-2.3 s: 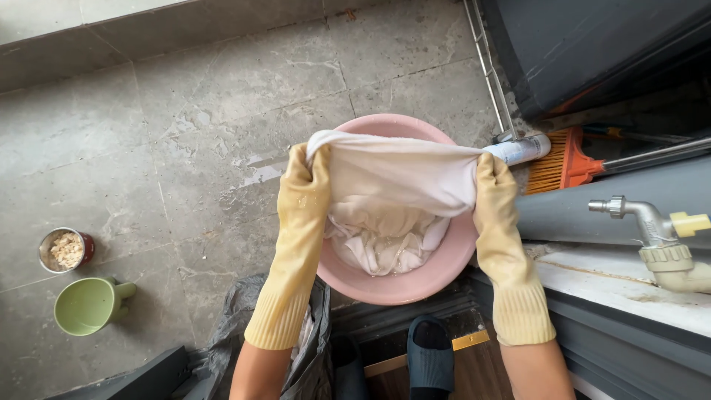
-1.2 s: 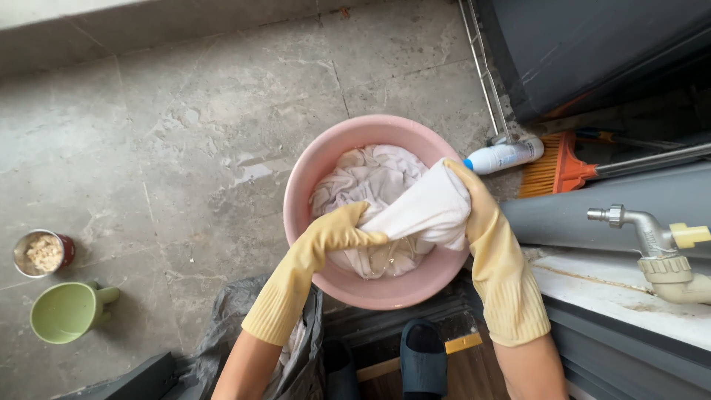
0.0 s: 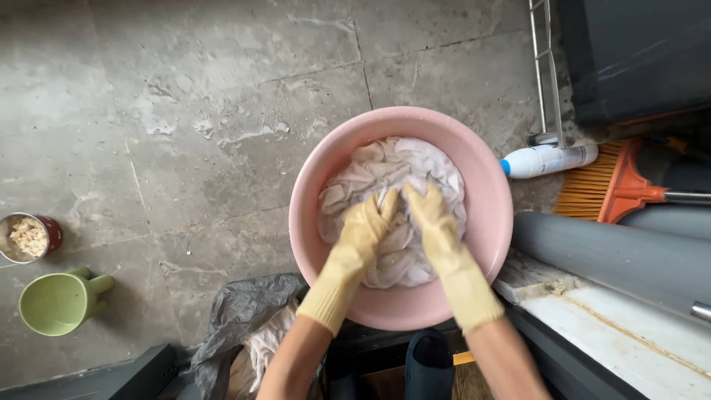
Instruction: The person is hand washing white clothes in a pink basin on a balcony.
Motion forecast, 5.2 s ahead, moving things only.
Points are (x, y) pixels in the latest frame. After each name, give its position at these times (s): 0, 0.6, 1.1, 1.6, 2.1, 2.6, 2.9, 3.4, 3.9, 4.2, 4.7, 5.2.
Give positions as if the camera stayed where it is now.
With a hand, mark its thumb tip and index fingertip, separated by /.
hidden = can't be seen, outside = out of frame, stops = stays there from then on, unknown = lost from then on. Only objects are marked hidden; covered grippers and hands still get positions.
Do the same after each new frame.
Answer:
wet white garment: (392, 206) (406, 194) (405, 190) (411, 233) (419, 274) (410, 253) (405, 222) (401, 199) (399, 212) (399, 208) (397, 210) (402, 201)
left hand: (394, 194)/(384, 201) (395, 193)/(403, 209) (407, 195)/(410, 215) (359, 229)/(341, 239) (350, 225)/(325, 201) (350, 231)/(328, 197) (360, 186)/(354, 161) (383, 203)/(372, 195) (387, 264)/(379, 262) (383, 204)/(362, 209) (368, 216)/(361, 208) (397, 218)/(399, 222)
right hand: (408, 195)/(422, 184) (400, 199)/(400, 201) (422, 169)/(422, 179) (471, 193)/(474, 186) (498, 250)/(522, 201) (477, 218)/(473, 206) (455, 196)/(463, 177) (422, 208)/(441, 205) (429, 238)/(439, 238) (410, 224)/(427, 230) (437, 237)/(451, 234) (406, 220)/(403, 224)

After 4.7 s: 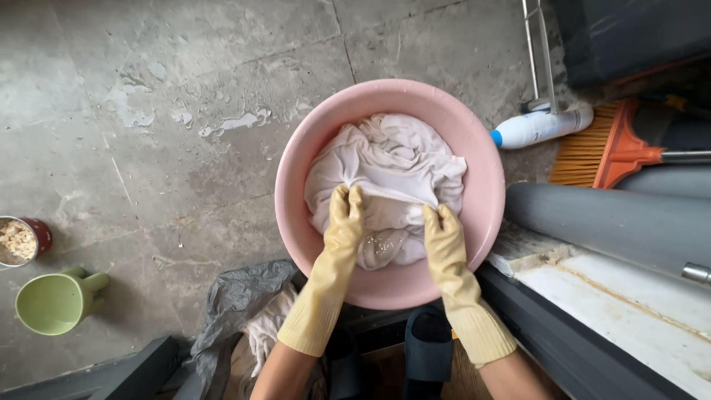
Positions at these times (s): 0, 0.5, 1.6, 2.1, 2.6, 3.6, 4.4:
wet white garment: (386, 187) (391, 178) (394, 193) (397, 198) (397, 177) (398, 173) (397, 202)
left hand: (356, 194)/(349, 186) (386, 195)/(388, 199) (385, 204)/(395, 209) (391, 199)/(401, 210) (388, 189)/(394, 200) (390, 187)/(396, 198) (356, 192)/(350, 199)
right hand: (427, 211)/(441, 207) (395, 197)/(394, 200) (399, 209)/(396, 213) (396, 215)/(394, 214) (401, 188)/(397, 201) (396, 187)/(394, 198) (431, 203)/(429, 212)

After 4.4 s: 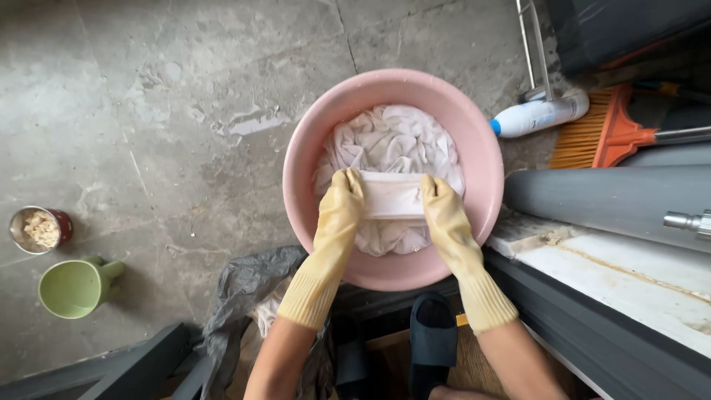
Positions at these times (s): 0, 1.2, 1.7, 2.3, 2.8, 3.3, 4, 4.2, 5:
wet white garment: (391, 180) (384, 171) (387, 173) (383, 175) (388, 164) (392, 166) (397, 158) (389, 160) (392, 180)
left hand: (351, 171)/(346, 179) (389, 206)/(377, 188) (382, 199)/(383, 195) (380, 196)/(378, 200) (385, 195)/(384, 192) (392, 195)/(394, 201) (400, 201)/(402, 201) (394, 203)/(398, 200) (378, 184)/(371, 189)
right hand: (424, 178)/(422, 189) (415, 201)/(422, 199) (404, 193)/(409, 197) (411, 186)/(416, 193) (393, 190)/(398, 197) (402, 189)/(399, 195) (400, 206)/(398, 207) (401, 203)/(398, 198) (418, 183)/(419, 189)

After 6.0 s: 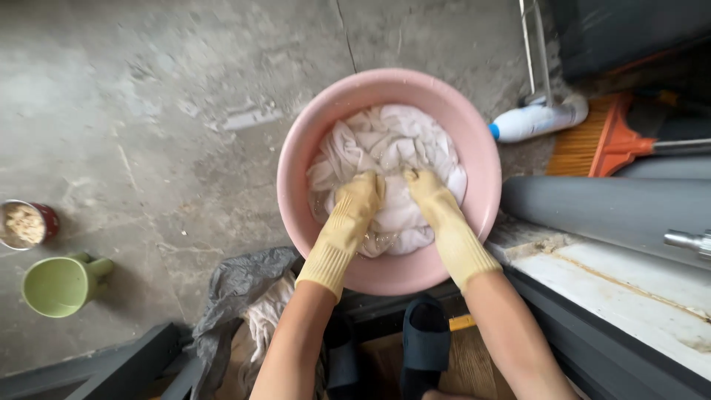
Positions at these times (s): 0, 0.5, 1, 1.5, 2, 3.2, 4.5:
wet white garment: (388, 178) (385, 167) (386, 176) (383, 169) (382, 184) (382, 216) (394, 202)
left hand: (370, 191)/(370, 186) (380, 188)/(370, 192) (375, 196)/(375, 191) (381, 242)/(376, 240) (361, 192)/(355, 174) (380, 181)/(381, 168) (351, 167)/(361, 153)
right hand: (411, 176)/(413, 184) (394, 184)/(408, 183) (396, 182)/(401, 181) (400, 232)/(408, 224) (408, 177)/(413, 170) (386, 189)/(382, 172) (441, 151)/(458, 140)

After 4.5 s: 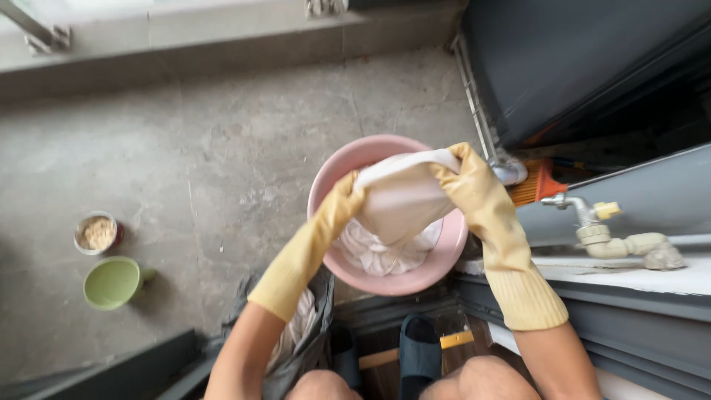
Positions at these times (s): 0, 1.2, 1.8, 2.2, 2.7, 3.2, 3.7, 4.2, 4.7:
left hand: (368, 188)/(375, 180) (371, 203)/(368, 211) (371, 201)/(360, 199) (369, 214)/(359, 209) (380, 225)/(369, 227) (376, 208)/(365, 208) (382, 219)/(385, 215) (380, 195)/(389, 207) (386, 207)/(391, 214)
right hand: (426, 166)/(437, 163) (417, 189)/(426, 184) (407, 199)/(421, 193) (402, 201)/(416, 191) (385, 207)/(395, 193) (392, 225)/(402, 207) (422, 207)/(422, 212) (396, 209)/(398, 210) (387, 213)/(394, 222)

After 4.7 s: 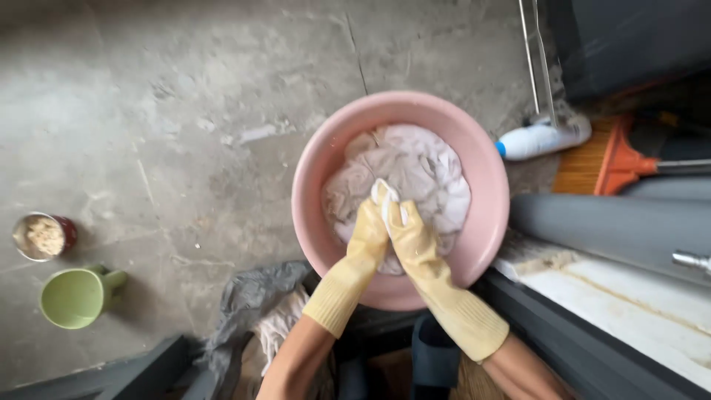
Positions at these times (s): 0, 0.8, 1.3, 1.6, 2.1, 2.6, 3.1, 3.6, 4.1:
wet white garment: (396, 192) (398, 182) (399, 190) (393, 205) (400, 205) (400, 199) (393, 190) (391, 204) (402, 223)
left hand: (393, 196)/(399, 200) (399, 187)/(398, 179) (400, 208)/(393, 188) (367, 178)/(382, 190) (368, 177)/(378, 191) (364, 172)/(354, 169) (373, 188)/(361, 184) (368, 230)/(378, 219) (370, 218)/(388, 200)
right hand: (394, 201)/(402, 210) (397, 177)/(403, 183) (389, 181)/(395, 178) (410, 187)/(412, 168) (439, 194)/(442, 179) (414, 192)/(422, 188) (382, 191)/(389, 181) (428, 216)/(441, 186) (440, 227)/(439, 207)

